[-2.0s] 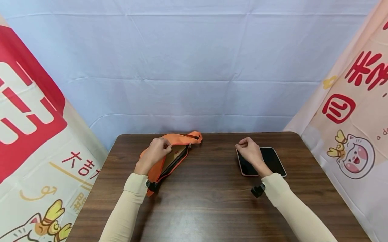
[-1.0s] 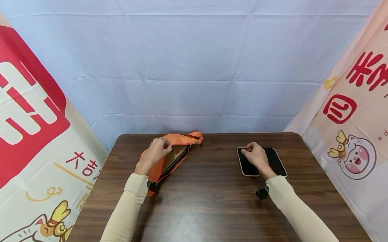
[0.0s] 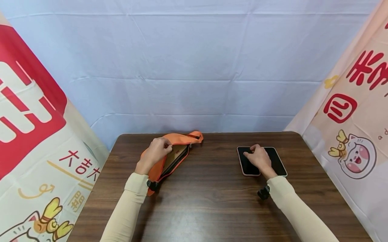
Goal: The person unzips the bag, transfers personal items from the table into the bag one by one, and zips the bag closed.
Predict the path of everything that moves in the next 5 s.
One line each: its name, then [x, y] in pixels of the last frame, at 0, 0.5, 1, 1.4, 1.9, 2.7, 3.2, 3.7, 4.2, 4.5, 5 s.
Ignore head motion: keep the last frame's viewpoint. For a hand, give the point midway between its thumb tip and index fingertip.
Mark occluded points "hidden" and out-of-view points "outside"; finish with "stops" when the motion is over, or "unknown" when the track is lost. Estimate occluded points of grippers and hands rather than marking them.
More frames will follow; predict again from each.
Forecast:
right hand: [252, 152] [254, 153] [253, 155] [253, 158] [253, 160] [254, 158] [252, 158] [253, 154] stops

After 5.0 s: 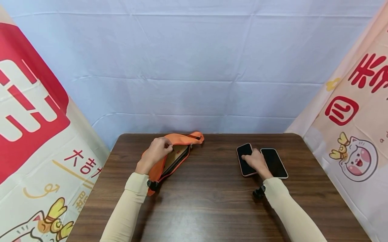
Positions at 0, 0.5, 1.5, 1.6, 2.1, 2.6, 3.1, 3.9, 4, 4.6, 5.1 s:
smartphone in pink case: [247, 160] [247, 160] [246, 159] [246, 159] [245, 158] [244, 158] [243, 157] [241, 156] [240, 156] [238, 155] [236, 155]
right hand: [252, 154] [252, 154] [251, 153] [251, 153] [250, 152] [249, 152] [248, 151] [246, 148] [245, 148] [242, 148] [241, 147]

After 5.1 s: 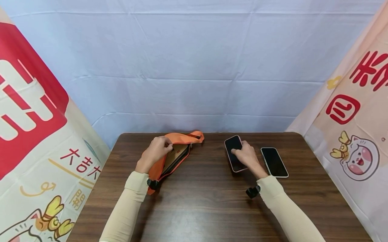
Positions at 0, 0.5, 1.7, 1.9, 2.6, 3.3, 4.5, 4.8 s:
smartphone in pink case: [236, 154] [235, 153] [230, 152] [230, 152] [225, 151] [221, 152] [214, 153] [212, 153]
right hand: [241, 147] [240, 146] [235, 144] [234, 144] [229, 144] [224, 145] [218, 146] [215, 146]

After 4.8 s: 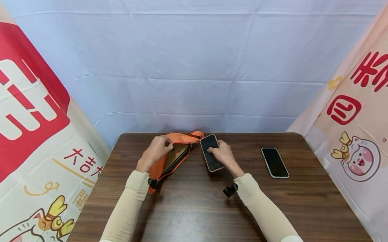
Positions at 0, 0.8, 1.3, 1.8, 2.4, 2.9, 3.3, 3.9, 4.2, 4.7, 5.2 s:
smartphone in pink case: [212, 153] [208, 154] [205, 155] [201, 156] [199, 156] [197, 157] [196, 157] [194, 157] [192, 157] [190, 158] [187, 158]
right hand: [216, 146] [211, 147] [209, 148] [205, 149] [202, 149] [200, 150] [199, 150] [196, 151] [195, 151] [193, 152] [191, 153]

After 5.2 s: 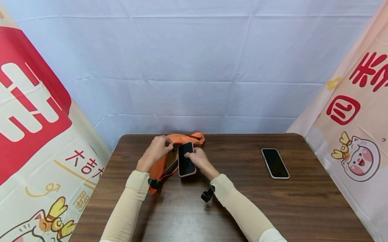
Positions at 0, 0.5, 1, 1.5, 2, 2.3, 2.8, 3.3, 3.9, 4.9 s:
smartphone in pink case: [187, 159] [183, 159] [181, 158] [179, 158] [177, 159] [175, 158] [174, 158] [173, 157] [172, 157] [170, 156]
right hand: [192, 154] [189, 154] [188, 153] [186, 153] [184, 153] [183, 153] [182, 153] [181, 152] [180, 150] [179, 147]

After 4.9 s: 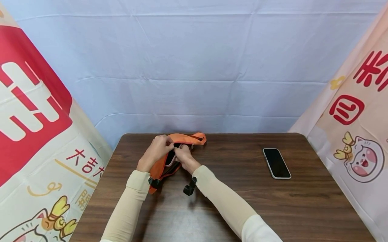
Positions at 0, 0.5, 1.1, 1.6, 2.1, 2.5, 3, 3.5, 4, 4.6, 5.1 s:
right hand: [179, 147] [177, 148] [177, 148] [176, 149] [176, 149] [177, 149] [177, 152] stops

